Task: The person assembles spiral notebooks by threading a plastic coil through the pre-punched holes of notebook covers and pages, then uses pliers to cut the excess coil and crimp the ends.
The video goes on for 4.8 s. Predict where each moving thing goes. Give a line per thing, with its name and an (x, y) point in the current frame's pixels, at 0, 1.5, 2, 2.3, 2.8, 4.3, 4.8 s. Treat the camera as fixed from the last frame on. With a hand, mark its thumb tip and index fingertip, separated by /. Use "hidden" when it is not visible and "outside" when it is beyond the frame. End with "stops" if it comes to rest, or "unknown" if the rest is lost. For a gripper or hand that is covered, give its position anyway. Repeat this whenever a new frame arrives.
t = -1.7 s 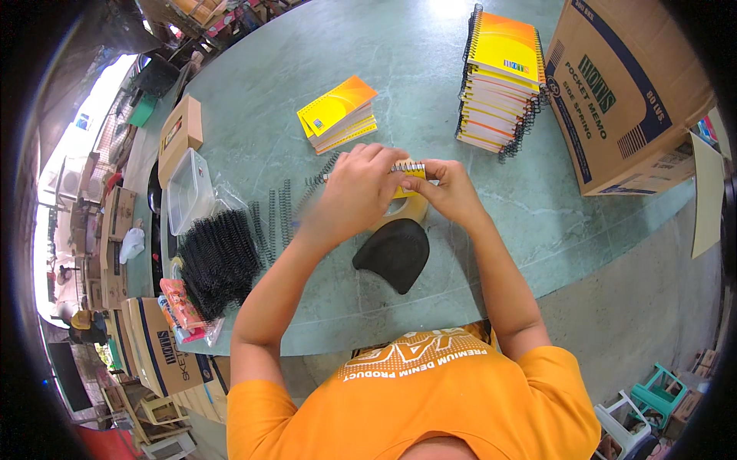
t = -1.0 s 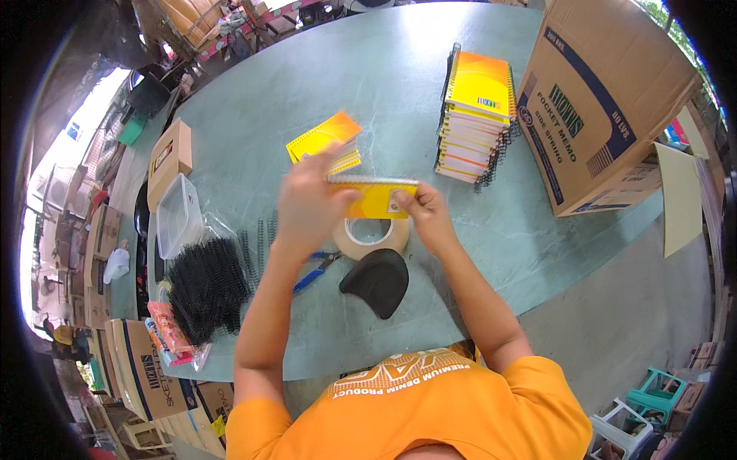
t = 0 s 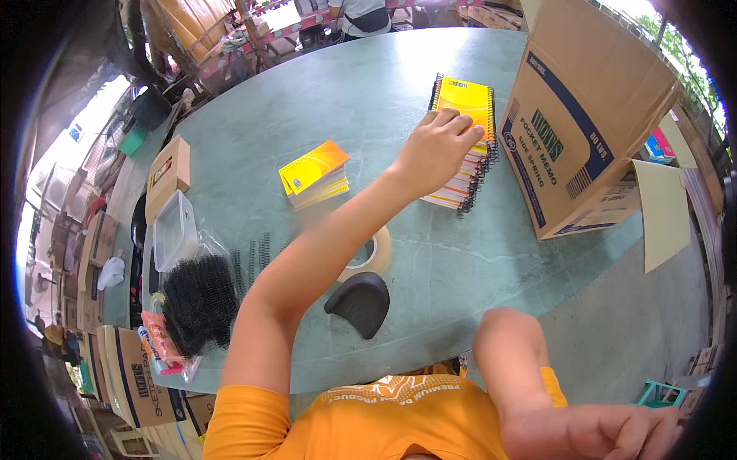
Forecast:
yellow-orange pocket notebook: (313, 167) (342, 223) (358, 226) (359, 226) (356, 226) (350, 231) (357, 233)
black plastic spiral coil: hidden (255, 241) (305, 230) (305, 240) (308, 243) (308, 233) (311, 237)
left hand: (465, 145)/(475, 132) (261, 222)/(254, 214) (310, 243)/(307, 228) (309, 250)/(304, 236) (301, 229)/(294, 220) (315, 242)/(308, 237) outside

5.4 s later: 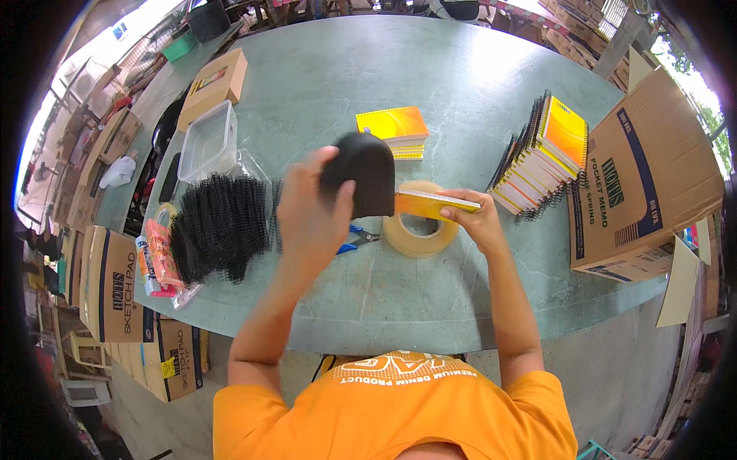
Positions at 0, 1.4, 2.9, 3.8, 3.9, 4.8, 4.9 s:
yellow-orange pocket notebook: (433, 205) (435, 205) (426, 211) (569, 111) (588, 96) (569, 120) (568, 128)
black curved rubber pad: (360, 176) (428, 235) (415, 296) stops
black plastic spiral coil: hidden (402, 187) (410, 200) (556, 86) (575, 83) (548, 113) (547, 117)
left hand: (362, 203)/(355, 165) (418, 211)/(430, 187) (453, 215)/(457, 204) (423, 176)/(421, 155) (419, 189)/(416, 172) (370, 147)/(368, 139) (367, 148)/(365, 140)
right hand: (438, 211)/(436, 197) (437, 222)/(431, 207) (441, 221)/(437, 219) (560, 138)/(563, 103) (574, 124)/(577, 99) (541, 146)/(545, 120) (536, 151)/(543, 122)

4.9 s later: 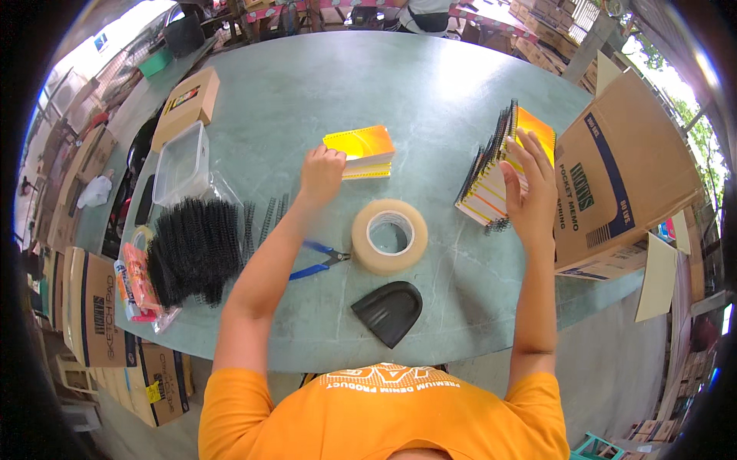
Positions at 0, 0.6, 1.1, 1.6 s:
yellow-orange pocket notebook: (358, 143) (440, 205) (407, 219) (395, 217)
black plastic spiral coil: (281, 213) (279, 223) (290, 238) (325, 221)
left hand: (338, 168)/(336, 160) (297, 248)/(288, 248) (295, 205)/(292, 192) (334, 226)/(336, 212)
right hand: (503, 165)/(510, 136) (425, 205)/(422, 192) (383, 220)/(378, 206) (367, 217)/(365, 213)

